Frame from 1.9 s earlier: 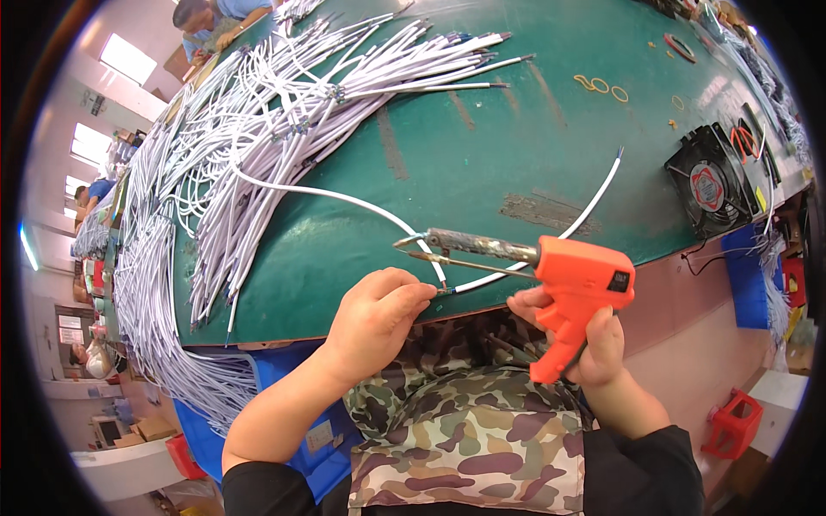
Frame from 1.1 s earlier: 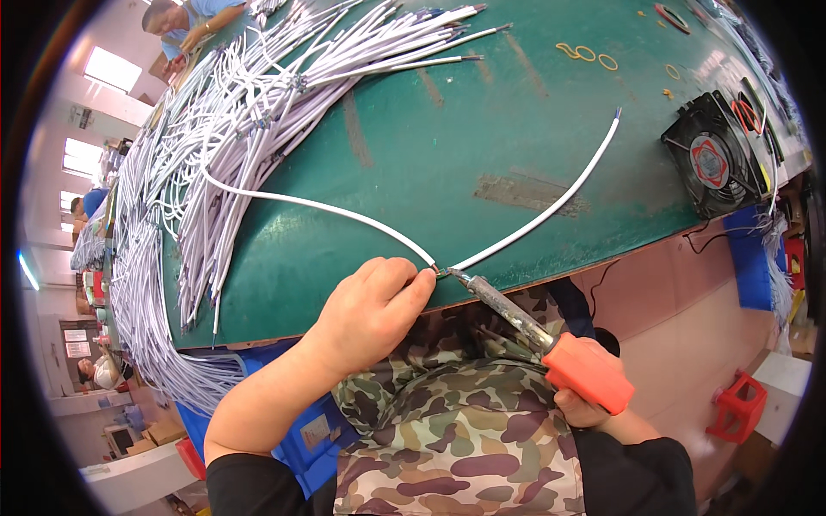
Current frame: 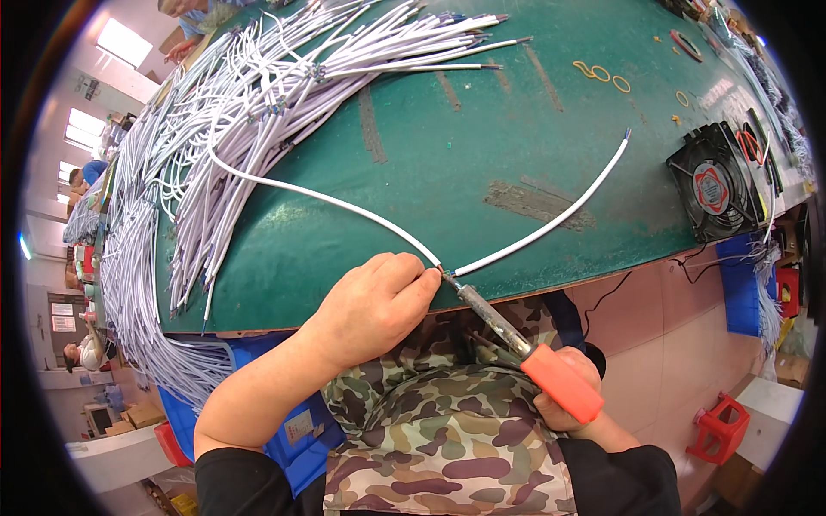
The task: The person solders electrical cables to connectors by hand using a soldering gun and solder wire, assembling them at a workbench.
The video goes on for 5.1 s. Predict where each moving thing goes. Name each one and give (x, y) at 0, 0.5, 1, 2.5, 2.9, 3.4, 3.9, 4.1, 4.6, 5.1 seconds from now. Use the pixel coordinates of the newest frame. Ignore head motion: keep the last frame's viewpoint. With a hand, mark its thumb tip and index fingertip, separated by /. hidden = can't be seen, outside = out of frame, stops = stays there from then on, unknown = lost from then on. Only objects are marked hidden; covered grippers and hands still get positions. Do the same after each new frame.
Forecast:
orange soldering gun: (539, 364) (542, 363) (544, 365) (540, 363) (555, 371) (561, 364) (564, 360) (570, 358) (688, 345) (673, 250)
white branched cable with connector: (445, 272) (446, 272) (445, 273) (445, 271) (445, 273) (446, 273) (444, 272) (453, 267) (341, 156) (442, 231)
left hand: (412, 294)/(432, 277) (412, 292)/(431, 277) (413, 293)/(432, 276) (414, 292)/(433, 277) (413, 293)/(433, 276) (412, 291)/(432, 276) (414, 291)/(430, 279) (427, 278)/(451, 259) (343, 189)/(342, 210) (434, 229)/(445, 225)
right hand: (525, 397)/(555, 359) (535, 397)/(540, 377) (534, 395)/(539, 379) (534, 393)/(540, 377) (545, 397)/(546, 384) (539, 407)/(573, 360) (543, 406)/(578, 360) (549, 403)/(586, 357) (665, 384)/(662, 355) (676, 339)/(645, 230)

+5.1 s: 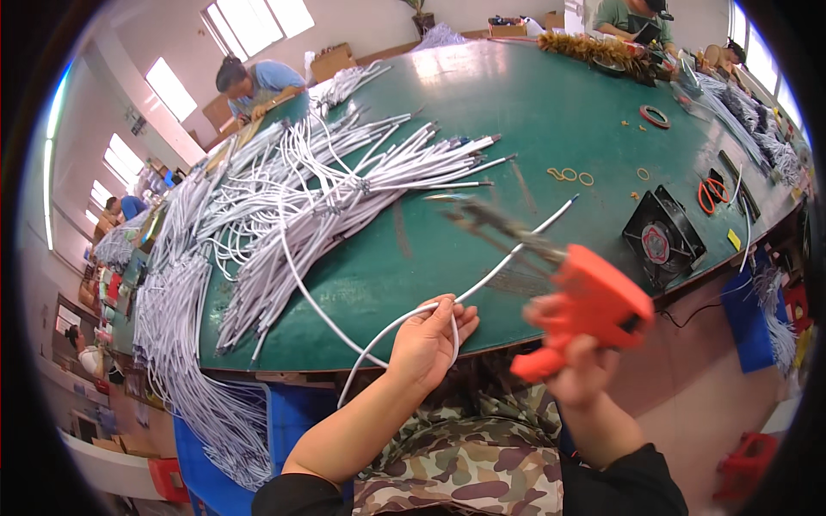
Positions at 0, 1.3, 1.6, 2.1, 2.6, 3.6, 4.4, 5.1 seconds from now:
orange soldering gun: (581, 290) (478, 291) (536, 329) (534, 388) (523, 389) (515, 389) (530, 392) (617, 376)
white branched cable with connector: (449, 304) (447, 329) (445, 331) (449, 331) (450, 332) (451, 332) (450, 330) (430, 327)
left hand: (443, 303)/(451, 301) (432, 341)/(439, 330) (429, 339)/(438, 329) (430, 342)/(441, 331) (431, 342)/(442, 329) (431, 342)/(444, 331) (434, 342)/(442, 330) (418, 337)/(419, 320)
right hand: (588, 342)/(567, 284) (488, 327)/(472, 298) (543, 369)/(530, 330) (529, 425)/(530, 399) (518, 432)/(534, 389) (514, 430)/(536, 383) (521, 432)/(548, 389) (600, 417)/(591, 388)

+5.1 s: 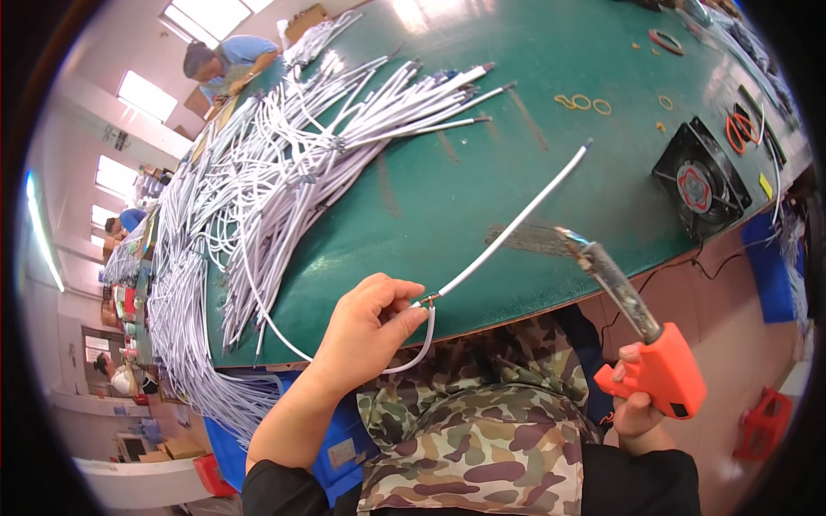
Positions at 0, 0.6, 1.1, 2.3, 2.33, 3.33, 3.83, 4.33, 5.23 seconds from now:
orange soldering gun: (656, 351) (708, 360) (669, 297) (707, 312) (700, 315) (588, 281) (581, 284) (536, 283) (518, 285)
white branched cable with connector: (430, 299) (128, 327) hidden hidden hidden hidden hidden hidden hidden
white branched cable with connector: hidden hidden hidden (378, 220) (407, 252) (448, 302) (434, 311) (435, 311) (424, 298)
left hand: (417, 314)/(416, 293) (116, 352)/(122, 321) unknown
right hand: (635, 404)/(624, 362) (678, 421)/(686, 348) (660, 362)/(655, 300) (683, 381)/(681, 304) (679, 386)/(676, 306) (592, 341)/(577, 287) (581, 343)/(569, 295) (538, 339)/(530, 292) (523, 345)/(514, 292)

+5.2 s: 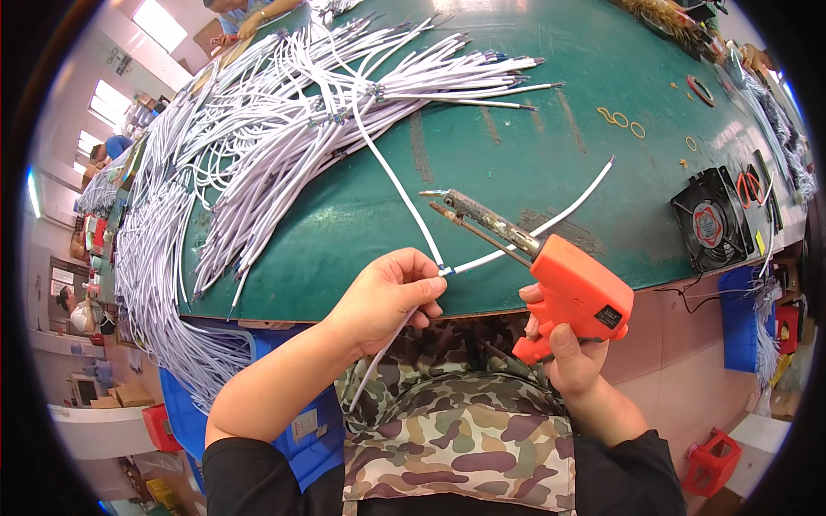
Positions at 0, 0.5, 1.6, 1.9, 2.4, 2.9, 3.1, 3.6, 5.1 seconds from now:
orange soldering gun: (558, 273) (504, 262) (525, 272) (571, 291) (571, 353) (547, 364) (545, 365) (539, 374) (614, 349)
white branched cable with connector: (445, 271) (466, 289) (434, 298) (453, 280) (456, 292) (456, 294) (456, 295) (456, 296) (423, 306)
left hand: (441, 282)/(440, 282) (440, 295)/(450, 288) (417, 305)/(424, 295) (427, 288)/(437, 280) (428, 303)/(447, 292) (426, 308)/(447, 297) (427, 310)/(447, 297) (429, 315)/(446, 297) (404, 309)/(446, 301)
right hand: (558, 334)/(548, 281) (504, 318)/(505, 268) (530, 326)/(522, 277) (576, 350)/(564, 289) (571, 400)/(554, 379) (552, 408)/(540, 386) (543, 417)/(554, 363) (528, 424)/(545, 379) (606, 394)/(593, 374)

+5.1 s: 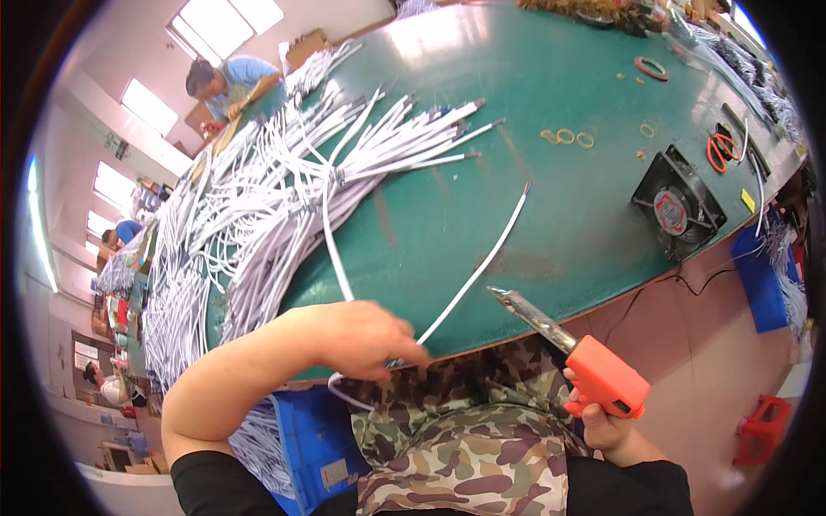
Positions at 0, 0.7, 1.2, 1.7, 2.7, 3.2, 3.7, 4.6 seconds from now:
orange soldering gun: (589, 364) (635, 307) (460, 285) (472, 280) (431, 285) (413, 275) (412, 278) (507, 359)
white branched cable with connector: (403, 355) (397, 305) (436, 325) (439, 318) (421, 315) (411, 306) (408, 307) (417, 306)
left hand: (386, 359)/(422, 348) (399, 300)/(390, 304) (422, 360)/(422, 315) (444, 329)/(443, 323) (423, 322)/(417, 316) (410, 318)/(416, 299) (406, 319)/(410, 308) (403, 319)/(406, 307)
right hand: (584, 408)/(575, 391) (637, 386)/(600, 312) (474, 330)/(459, 290) (492, 329)/(467, 283) (446, 333)/(433, 308) (427, 313)/(413, 299) (426, 315)/(411, 284) (508, 406)/(516, 354)

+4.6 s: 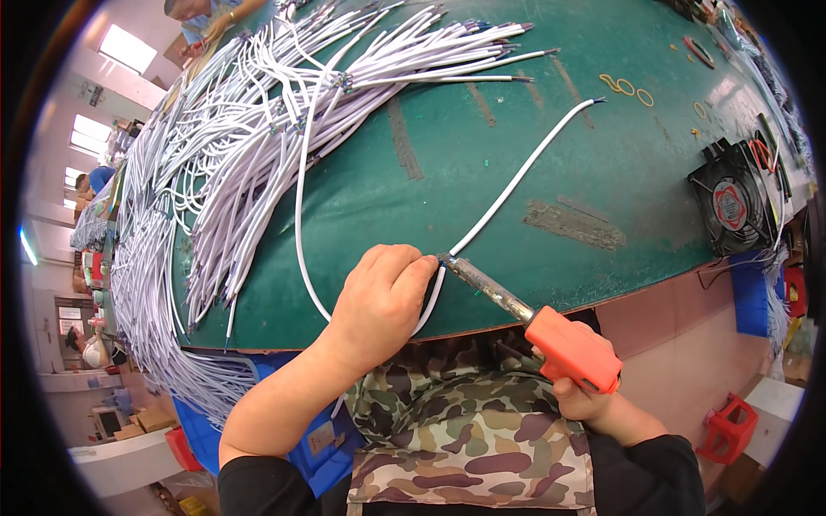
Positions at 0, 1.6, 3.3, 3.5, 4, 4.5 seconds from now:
orange soldering gun: (550, 335) (552, 343) (664, 299) (650, 302) (641, 307) (662, 293)
right hand: (545, 391)/(561, 331) (540, 397)/(569, 342) (660, 362)/(652, 302) (645, 364)/(640, 300) (638, 371)/(642, 308) (660, 345)/(654, 295)

